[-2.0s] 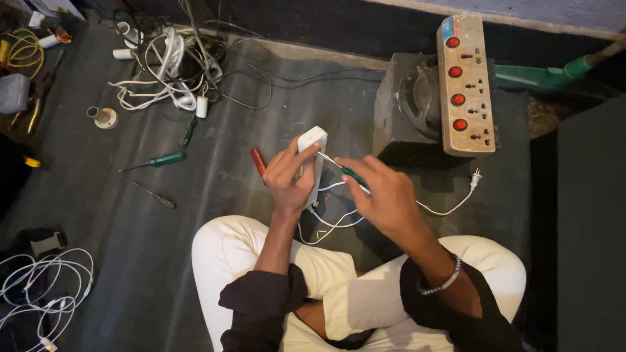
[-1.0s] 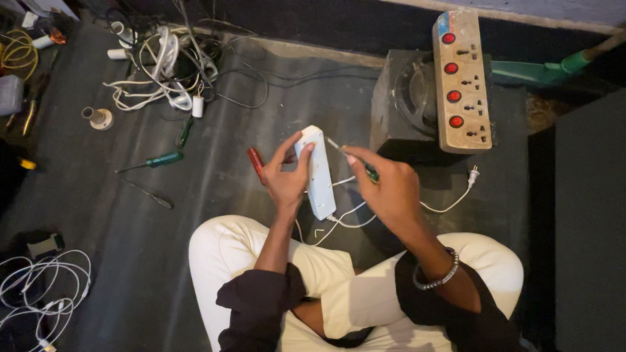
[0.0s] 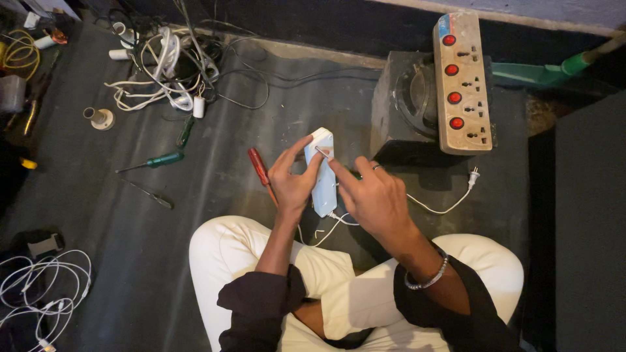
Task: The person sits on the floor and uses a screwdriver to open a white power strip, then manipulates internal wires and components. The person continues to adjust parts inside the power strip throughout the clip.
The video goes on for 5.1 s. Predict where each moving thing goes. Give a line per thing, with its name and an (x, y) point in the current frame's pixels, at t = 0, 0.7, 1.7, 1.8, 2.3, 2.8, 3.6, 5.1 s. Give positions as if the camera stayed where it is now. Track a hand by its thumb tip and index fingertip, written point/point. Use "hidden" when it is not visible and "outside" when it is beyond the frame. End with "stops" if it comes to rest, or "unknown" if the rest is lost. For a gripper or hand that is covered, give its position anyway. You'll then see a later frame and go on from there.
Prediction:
white and light-blue power strip with cord: (323, 174) (323, 173) (310, 156) (307, 156) stops
left hand: (319, 154)/(307, 136) (327, 159)/(307, 133) (316, 152)/(302, 132) (314, 151)/(300, 131) stops
right hand: (342, 187)/(332, 160) (344, 168)/(339, 161) (339, 168)/(343, 164) (336, 177)/(347, 161) (334, 172)/(341, 165) (335, 173)/(342, 165) (336, 184)/(325, 163) (335, 175)/(342, 164)

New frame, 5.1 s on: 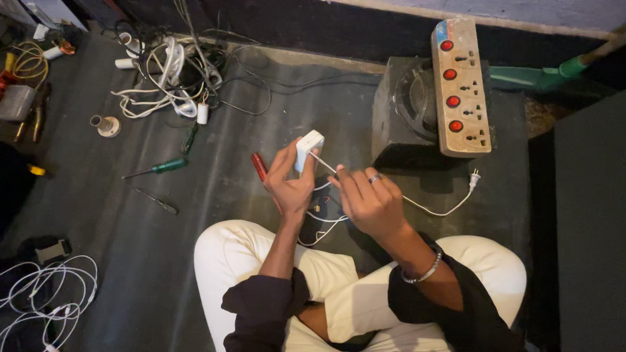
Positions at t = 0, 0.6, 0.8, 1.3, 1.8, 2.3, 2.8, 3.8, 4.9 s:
white and light-blue power strip with cord: (306, 158) (309, 160) (304, 159) (317, 165) (325, 164) stops
green-handled screwdriver with shiny shaft: (333, 171) (339, 172) (349, 169) (355, 158) (348, 158) (355, 160) (353, 160) (350, 173) (347, 168)
left hand: (312, 152)/(298, 136) (316, 155)/(303, 138) (308, 151)/(293, 138) (314, 156)/(306, 136) (320, 166)/(332, 153) (337, 179)/(332, 148) (334, 172)/(327, 154) (338, 177)/(324, 160) (331, 170)/(323, 157)
right hand: (336, 179)/(343, 168) (341, 175)/(342, 183) (352, 172)/(352, 173) (332, 174)/(338, 148) (331, 169)/(335, 154) (333, 171)/(341, 159) (337, 164)/(338, 149) (343, 173)/(337, 155) (339, 171)/(343, 157)

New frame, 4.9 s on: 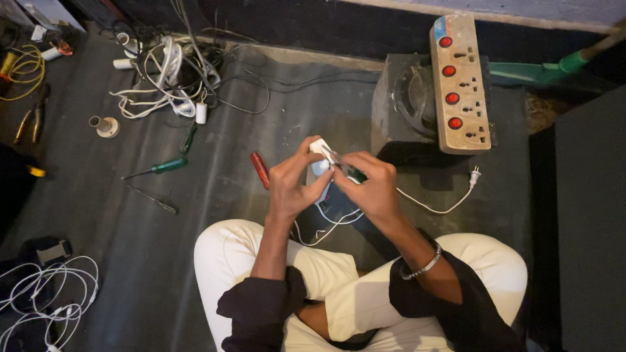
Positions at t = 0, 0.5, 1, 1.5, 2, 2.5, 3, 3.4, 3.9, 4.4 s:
green-handled screwdriver with shiny shaft: (344, 167) (344, 167) (346, 167) (350, 165) (351, 169) (349, 171) (354, 161) (350, 160) (346, 164) (356, 158)
left hand: (329, 169)/(320, 156) (332, 166)/(317, 150) (334, 168)/(316, 141) (336, 171)/(324, 139) (334, 176)/(321, 149) (332, 175)/(319, 149) (335, 181)/(323, 147) (331, 178)/(323, 147) (332, 177)/(325, 151) (334, 172)/(306, 132)
right hand: (337, 170)/(341, 156) (340, 170)/(337, 159) (325, 177)/(337, 158) (326, 172)/(338, 149) (321, 177)/(335, 169) (323, 175)/(338, 172) (330, 167)/(335, 147) (327, 167)/(330, 148) (327, 166)/(332, 152) (336, 159)/(335, 144)

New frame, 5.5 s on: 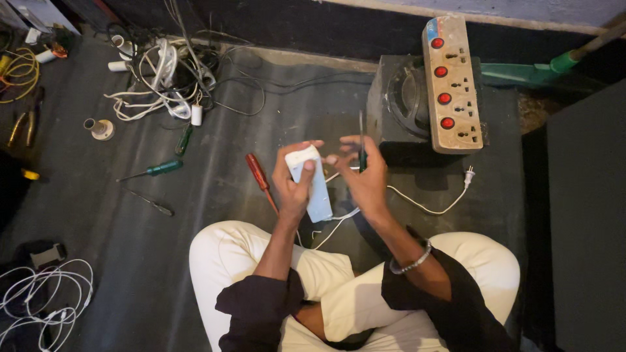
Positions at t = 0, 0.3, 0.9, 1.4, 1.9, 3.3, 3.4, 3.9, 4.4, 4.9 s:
white and light-blue power strip with cord: (312, 183) (307, 184) (308, 185) (303, 175) (301, 172) (303, 182) (306, 182) (302, 180) (310, 179) (314, 177)
green-handled screwdriver with shiny shaft: (362, 149) (329, 167) (330, 172) (338, 171) (340, 178) (336, 171) (336, 169) (353, 163) (346, 165) (344, 170)
left hand: (311, 161)/(306, 146) (296, 151)/(294, 139) (297, 151)/(294, 140) (312, 158)/(304, 145) (313, 157)/(303, 143) (314, 156)/(307, 142) (310, 162)/(310, 142) (317, 167)/(312, 149) (278, 165)/(320, 154) (291, 179)/(316, 164)
right hand: (330, 158)/(344, 141) (330, 169)/(327, 152) (327, 175)/(324, 162) (336, 185)/(332, 166) (334, 170)/(333, 164) (336, 183)/(327, 162) (341, 184)/(327, 162) (352, 165)/(345, 147) (328, 180)/(334, 159) (324, 180)/(333, 160)

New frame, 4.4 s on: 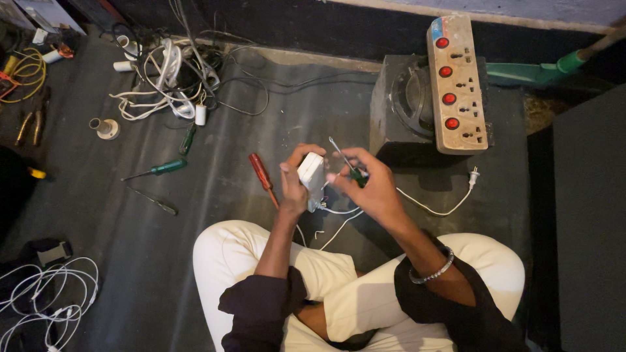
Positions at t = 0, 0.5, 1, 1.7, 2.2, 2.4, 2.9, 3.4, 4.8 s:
left hand: (282, 164)/(323, 153) (295, 178)/(320, 163) (328, 175)/(320, 161) (327, 178)/(313, 166) (318, 177)/(312, 167) (317, 174)/(313, 167) (320, 172)/(309, 153) (324, 165)/(320, 157) (323, 166)/(321, 153)
right hand: (331, 180)/(338, 158) (327, 180)/(336, 159) (327, 177)/(334, 158) (323, 182)/(325, 155) (324, 181)/(320, 160) (321, 176)/(318, 160) (325, 174)/(323, 156) (329, 170)/(335, 151) (329, 168)/(329, 151)

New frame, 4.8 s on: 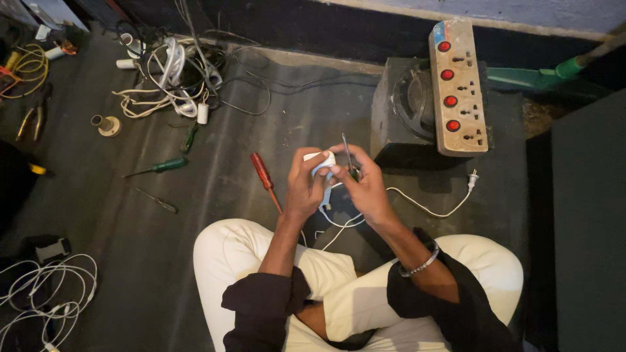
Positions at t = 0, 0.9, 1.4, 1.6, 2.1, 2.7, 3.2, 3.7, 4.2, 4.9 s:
white and light-blue power strip with cord: (323, 171) (317, 175) (306, 180) (309, 183) (312, 189) (309, 189) (315, 182) (322, 188) (317, 209) (313, 224)
green-handled screwdriver with shiny shaft: (350, 162) (338, 170) (336, 170) (333, 171) (327, 176) (331, 177) (340, 183) (347, 193) (341, 196) (331, 207)
left hand: (326, 166)/(324, 153) (316, 163)/(315, 151) (289, 153)/(291, 142) (293, 151)/(295, 142) (296, 151)/(299, 145) (314, 157)/(315, 150) (327, 166)/(326, 157) (337, 180)/(336, 173) (328, 182)/(329, 176) (319, 187)/(314, 180)
right hand: (332, 168)/(333, 151) (323, 172)/(321, 155) (332, 178)/(331, 155) (333, 178)/(327, 158) (327, 185)/(322, 167) (335, 194)/(332, 177) (341, 202)/(343, 186) (352, 226)/(352, 197) (353, 220)/(342, 196) (343, 234)/(333, 204)

